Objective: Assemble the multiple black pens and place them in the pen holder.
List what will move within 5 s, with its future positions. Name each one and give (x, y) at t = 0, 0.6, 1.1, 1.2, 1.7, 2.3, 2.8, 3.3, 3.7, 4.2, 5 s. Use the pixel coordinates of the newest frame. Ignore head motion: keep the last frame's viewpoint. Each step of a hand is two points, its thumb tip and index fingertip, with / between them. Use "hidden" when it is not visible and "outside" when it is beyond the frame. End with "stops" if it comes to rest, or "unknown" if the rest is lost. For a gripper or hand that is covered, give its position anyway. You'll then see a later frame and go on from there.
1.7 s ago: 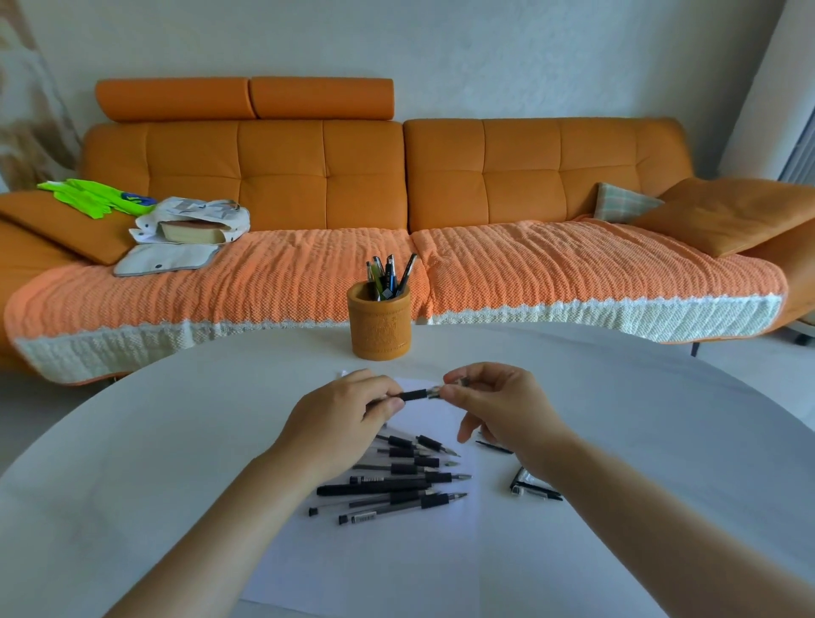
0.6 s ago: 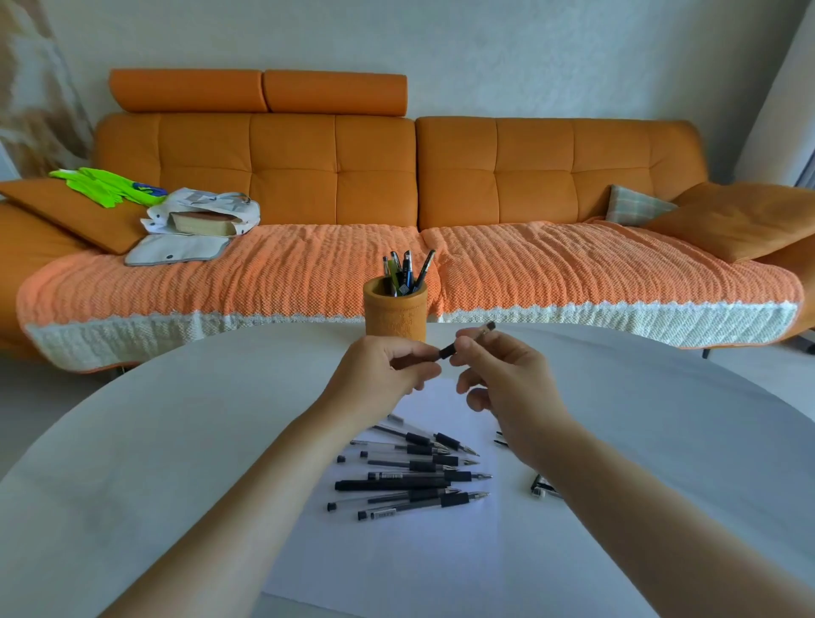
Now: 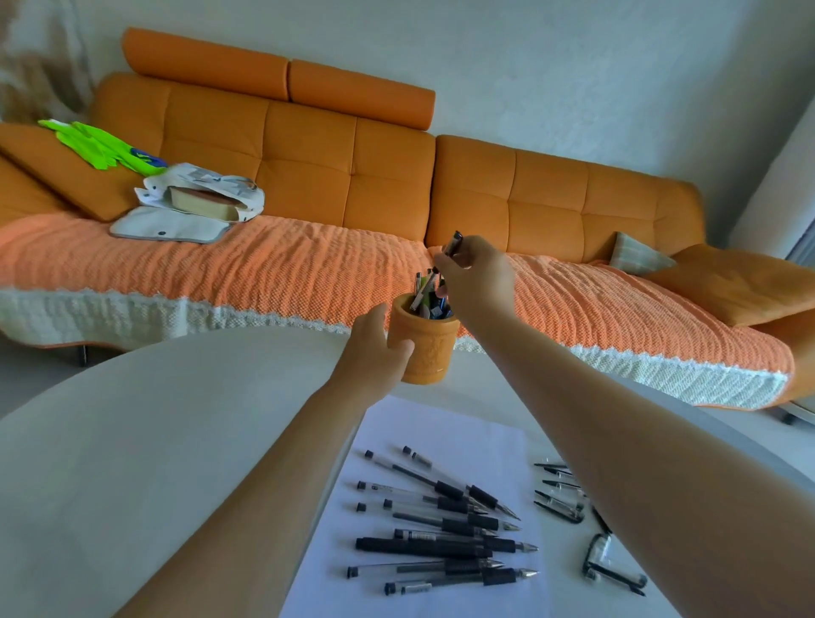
clear gel pen with black grip: (461, 483) (461, 483) (461, 483) (461, 483) (461, 486) (458, 442) (469, 445) (486, 443) (498, 424) (479, 288) (432, 295)
clear pen cap with black clip: (553, 466) (553, 466) (553, 466) (553, 466) (553, 464) (547, 458) (527, 456) (539, 452) (561, 421) (525, 263) (440, 278)
left hand: (406, 337)/(390, 301) (418, 348)/(409, 323) (471, 455)/(486, 455) (470, 468)/(480, 465) (470, 477)/(476, 486) (468, 441)/(485, 439) (488, 449)/(495, 455) (499, 449)/(499, 463) (502, 432)/(518, 423) (426, 343)/(420, 312) (423, 359)/(407, 324)
right hand: (440, 251)/(445, 254) (434, 317)/(438, 305) (558, 449)/(534, 443) (578, 456)/(547, 447) (562, 452)/(552, 447) (550, 449)/(538, 444) (533, 451)/(527, 445) (542, 442)/(538, 457) (537, 428)/(526, 425) (502, 276)/(499, 274) (436, 319)/(437, 319)

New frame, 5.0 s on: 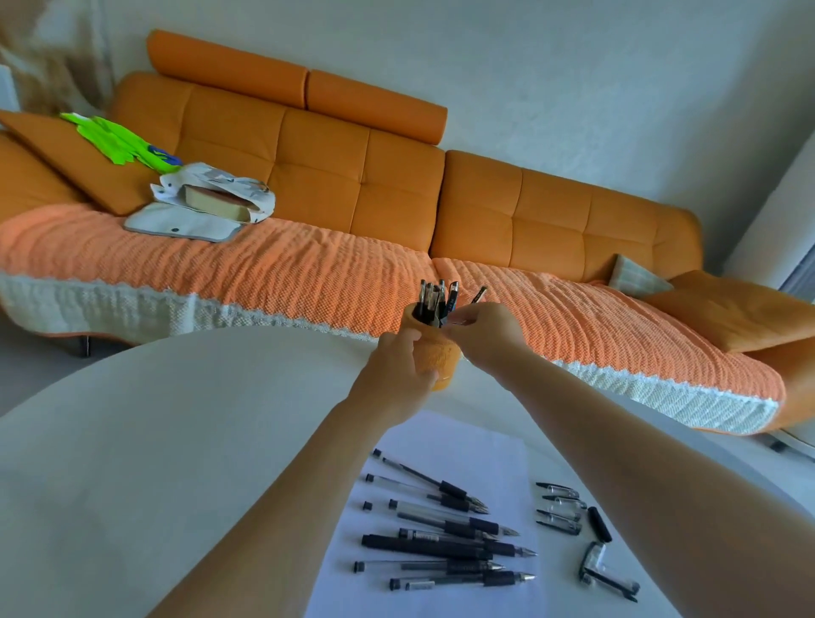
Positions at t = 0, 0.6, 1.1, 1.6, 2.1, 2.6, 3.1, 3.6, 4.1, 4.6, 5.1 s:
clear gel pen with black grip: (429, 479) (429, 479) (435, 463) (461, 451) (472, 455) (472, 454) (483, 398) (452, 282) (441, 299) hidden hidden
clear pen cap with black clip: (558, 489) (558, 489) (566, 468) (548, 461) (544, 463) (545, 467) (555, 390) (480, 248) (455, 289) hidden hidden
clear pen cap with black clip: (564, 501) (564, 501) (564, 501) (564, 501) (564, 501) (564, 501) (564, 501) (564, 501) (564, 501) (564, 501) (577, 488)
left hand: (433, 364)/(419, 330) (438, 461)/(464, 469) (458, 473)/(461, 471) (487, 455)/(494, 457) (499, 462)/(504, 469) (500, 463)/(509, 471) (511, 404)/(510, 413) (428, 345)/(405, 311) (438, 358)/(417, 323) (492, 455)/(494, 456) (463, 501)/(466, 507)
right hand: (447, 327)/(447, 327) (556, 474)/(540, 470) (550, 467)/(554, 466) (552, 456)/(534, 454) (533, 464)/(524, 460) (531, 462)/(522, 465) (529, 397)/(518, 389) (468, 256)/(469, 261) (437, 311)/(444, 317) (532, 450)/(515, 448) (562, 482)/(556, 486)

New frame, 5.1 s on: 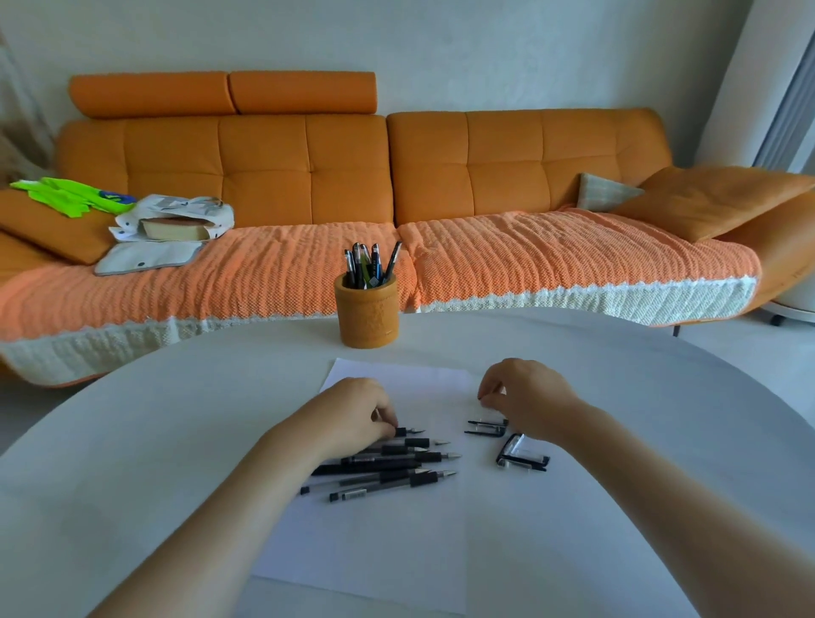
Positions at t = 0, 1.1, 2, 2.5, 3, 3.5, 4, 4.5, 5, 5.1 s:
clear gel pen with black grip: (382, 433) (391, 388) (404, 387) (403, 365) (378, 278) (353, 271) (357, 266) hidden hidden hidden
clear pen cap with black clip: (492, 394) (453, 383) (444, 386) (450, 356) (396, 247) (344, 248) hidden hidden hidden hidden
clear pen cap with black clip: (486, 424) (486, 424) (486, 424) (486, 424) (486, 424) (486, 424) (486, 424) (486, 424) (490, 418) (486, 408)
left hand: (394, 427)/(396, 431) (406, 390)/(416, 389) (419, 386)/(416, 402) (407, 363)/(416, 375) (360, 312)/(361, 295) (357, 321)/(336, 282) (365, 327)/(353, 301) (403, 417)/(411, 423) (400, 441)/(402, 439) (402, 435)/(404, 435)
right hand: (485, 393)/(481, 398) (454, 384)/(449, 378) (444, 383)/(439, 381) (439, 364)/(436, 361) (393, 264)/(388, 266) (352, 263)/(357, 273) (370, 283)/(370, 285) (481, 401)/(469, 401) (481, 405)/(489, 409) (479, 393)/(485, 401)

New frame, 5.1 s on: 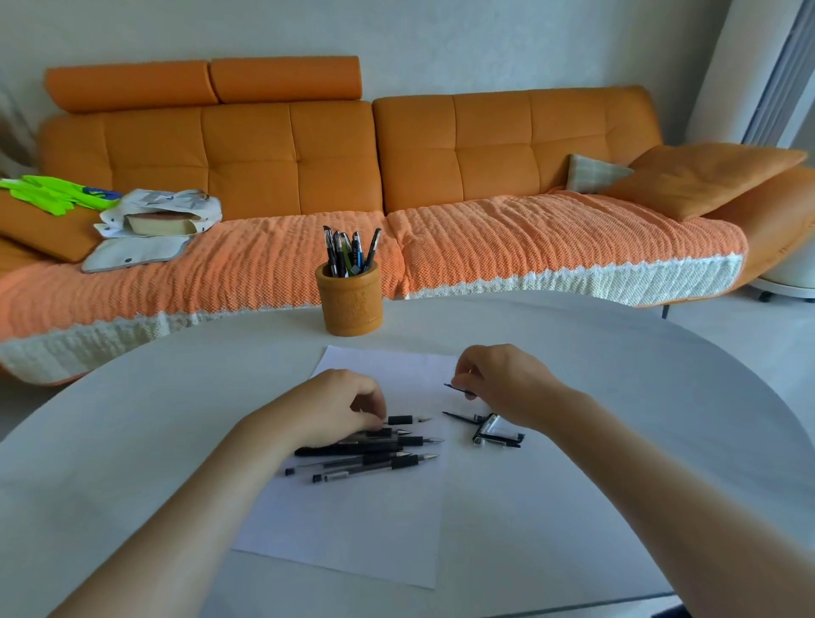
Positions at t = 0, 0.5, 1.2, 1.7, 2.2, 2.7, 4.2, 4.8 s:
clear gel pen with black grip: (379, 420) (378, 387) (383, 376) (398, 356) (368, 241) (352, 258) hidden hidden
clear gel pen with black grip: (365, 433) (365, 433) (365, 433) (365, 433) (365, 433) (365, 433) (366, 430) (372, 376)
clear pen cap with black clip: (463, 389) (438, 382) (432, 371) (441, 332) (382, 204) (351, 239) hidden hidden
clear pen cap with black clip: (463, 418) (463, 418) (463, 418) (463, 418) (463, 418) (463, 418) (452, 391) (440, 379)
left hand: (382, 418)/(384, 418) (385, 384)/(399, 382) (389, 374)/(395, 390) (406, 359)/(405, 351) (342, 299)/(339, 279) (334, 302)/(321, 270) (386, 425)/(384, 425) (388, 373)/(393, 376)
right hand: (457, 375)/(463, 382) (442, 381)/(434, 378) (427, 375)/(420, 375) (420, 346)/(411, 345) (378, 219)/(373, 220) (353, 253)/(365, 264) (443, 394)/(445, 390) (432, 381)/(429, 376)

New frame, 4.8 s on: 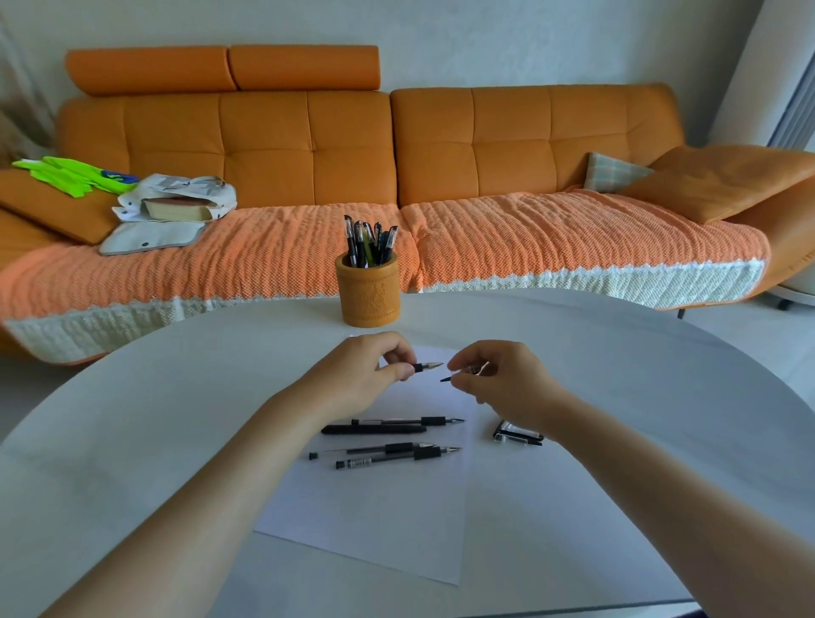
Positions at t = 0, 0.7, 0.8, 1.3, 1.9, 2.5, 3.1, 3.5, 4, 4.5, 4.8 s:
clear gel pen with black grip: (392, 368) (407, 372) (407, 370) (418, 344) (378, 222) (377, 246) hidden hidden hidden hidden hidden
clear gel pen with black grip and label: (407, 420) (407, 420) (407, 420) (407, 420) (407, 420) (407, 420) (407, 420) (413, 423) (411, 416) (397, 373) (385, 383)
clear pen cap with black clip: (462, 373) (451, 373) (451, 372) (460, 318) (389, 182) (383, 233) hidden hidden hidden hidden hidden
solid black pen cap: (523, 398) (523, 398) (523, 398) (523, 398) (523, 398) (523, 398) (523, 398) (522, 397) (488, 366) (468, 366) (466, 371)
left hand: (411, 365)/(416, 368) (423, 371)/(427, 387) (423, 371)/(431, 383) (434, 344)/(444, 344) (352, 290)/(344, 257) (356, 302)/(352, 273) (415, 380)/(413, 381) (411, 419)/(417, 422) (418, 410)/(424, 408) (401, 370)/(417, 373) (393, 379)/(411, 379)
right hand: (454, 376)/(451, 370) (445, 372)/(440, 369) (443, 371)/(440, 371) (446, 328)/(437, 335) (383, 190)/(384, 193) (372, 249)/(388, 266) (487, 352)/(480, 357) (518, 385)/(517, 378) (488, 368)/(476, 367) (475, 361)/(474, 358) (470, 367)/(468, 360)

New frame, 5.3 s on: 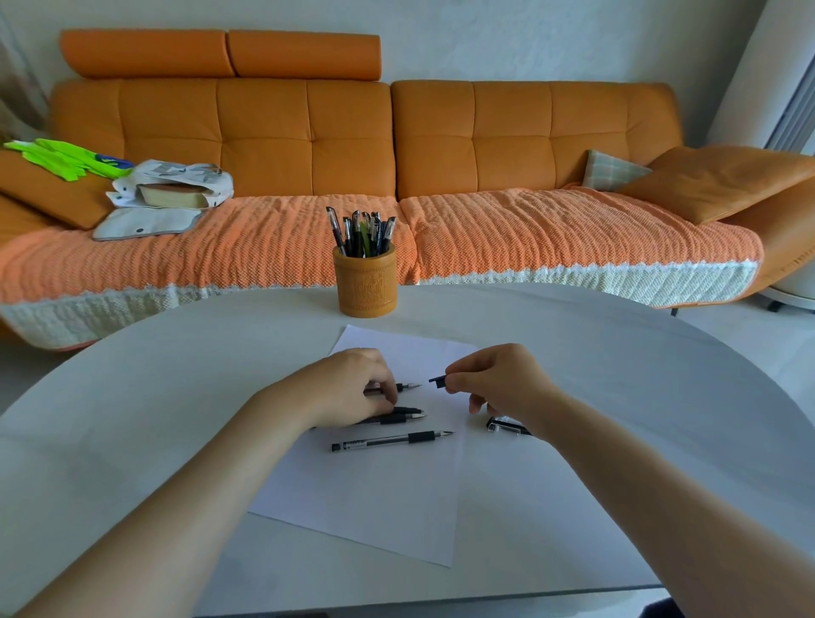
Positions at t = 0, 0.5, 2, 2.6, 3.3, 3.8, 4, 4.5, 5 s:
clear gel pen with black grip and label: (373, 390) (373, 390) (373, 390) (373, 390) (373, 390) (379, 367) (381, 371) (387, 372) (402, 367)
thick all-black pen: (376, 412) (388, 371) (409, 343) (387, 208) (383, 239) stops
solid black pen cap: (442, 381) (444, 364) (455, 330) (409, 172) (388, 226) stops
clear pen cap with black clip: (493, 422) (493, 422) (493, 422) (493, 422) (493, 422) (493, 422) (493, 422) (493, 422) (470, 357)
left hand: (393, 402)/(397, 405) (403, 370)/(410, 369) (417, 351)/(432, 344) (360, 287)/(334, 253) (361, 297)/(348, 280) (391, 369)/(397, 358) (390, 369)/(396, 368) (401, 368)/(406, 368) (416, 360)/(426, 364)
right hand: (449, 385)/(447, 381) (453, 365)/(444, 365) (433, 336)/(427, 339) (394, 182)/(392, 184) (377, 258)/(393, 273) (493, 368)/(468, 374) (507, 386)/(476, 389) (508, 403)/(466, 400) (483, 356)/(473, 360)

